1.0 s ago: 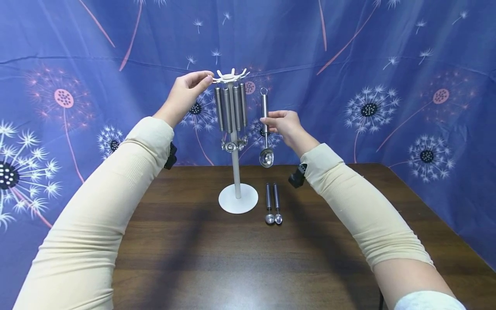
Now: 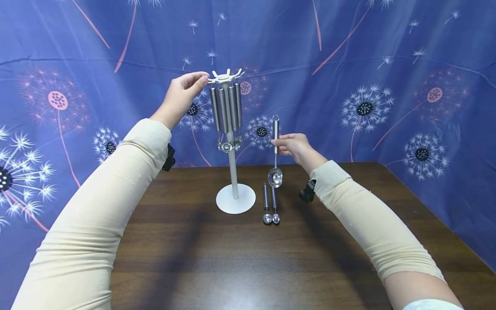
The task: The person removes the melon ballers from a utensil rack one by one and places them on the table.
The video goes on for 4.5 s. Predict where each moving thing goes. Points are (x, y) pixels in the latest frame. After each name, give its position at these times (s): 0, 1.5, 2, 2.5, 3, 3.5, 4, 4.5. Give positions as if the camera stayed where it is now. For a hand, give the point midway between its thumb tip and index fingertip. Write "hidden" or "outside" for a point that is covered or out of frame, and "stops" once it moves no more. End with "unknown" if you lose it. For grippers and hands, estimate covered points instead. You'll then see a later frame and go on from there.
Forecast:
large steel scoop: (276, 152) (286, 196) (285, 200) stops
right hand: (279, 139) (288, 187) (287, 192) (287, 193) (287, 194) (286, 193) (289, 189) (289, 169)

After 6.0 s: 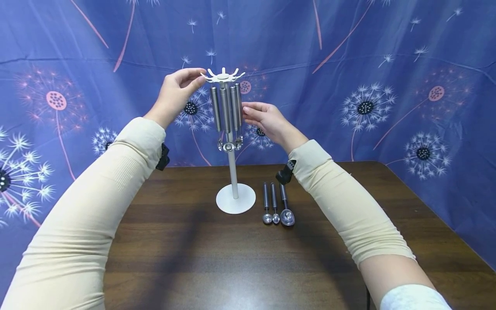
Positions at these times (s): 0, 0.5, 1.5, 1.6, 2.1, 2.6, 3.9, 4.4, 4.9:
small steel melon baller: (239, 112) (240, 113) (252, 104) (255, 106) (261, 110) (271, 123) (281, 136) (284, 139) (285, 144)
right hand: (247, 105) (244, 107) (257, 99) (259, 99) (266, 103) (276, 116) (286, 129) (289, 131) (290, 137)

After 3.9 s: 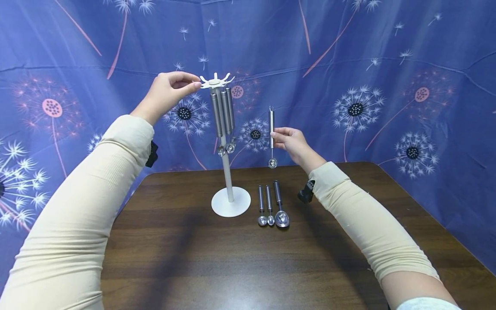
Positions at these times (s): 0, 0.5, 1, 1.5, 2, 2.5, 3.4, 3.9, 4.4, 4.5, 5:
small steel melon baller: (272, 138) (275, 140) (276, 146) (280, 150) (283, 159) (286, 173) (292, 195) (292, 202) stops
right hand: (277, 131) (280, 133) (282, 139) (286, 144) (289, 153) (290, 168) (296, 191) (296, 197) stops

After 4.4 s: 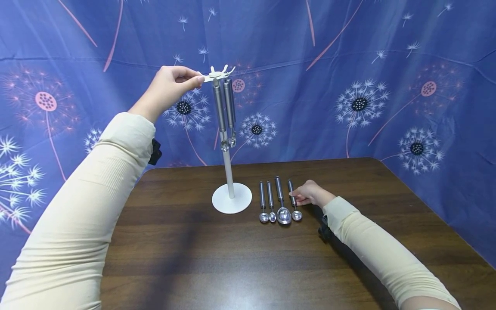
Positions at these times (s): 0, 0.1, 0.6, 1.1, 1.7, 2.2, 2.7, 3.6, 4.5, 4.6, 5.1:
right hand: (297, 195) (297, 196) (298, 196) (297, 197) (298, 195) (299, 185) (289, 166) (263, 124) (235, 103) stops

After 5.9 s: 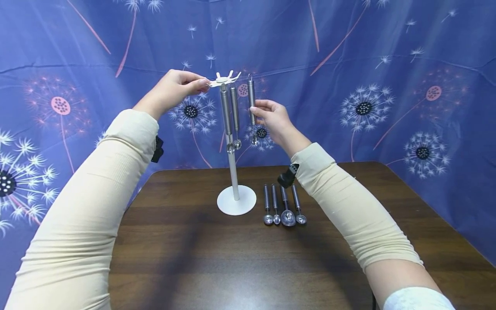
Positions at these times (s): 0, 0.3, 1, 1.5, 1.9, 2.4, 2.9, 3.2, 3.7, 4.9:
small steel melon baller: (253, 110) (260, 114) (271, 123) (278, 133) (285, 139) (296, 148) (304, 158) (306, 167) (310, 176) (307, 202)
right hand: (256, 104) (264, 107) (275, 117) (282, 125) (289, 131) (301, 141) (309, 153) (310, 160) (315, 171) (310, 198)

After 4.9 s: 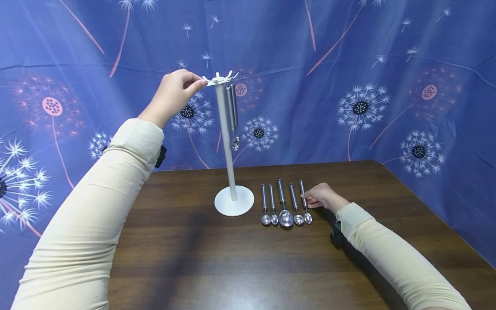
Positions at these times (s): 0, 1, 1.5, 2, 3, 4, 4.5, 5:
right hand: (308, 197) (309, 198) (311, 193) (308, 188) (300, 170) (277, 129) (260, 113) (241, 107)

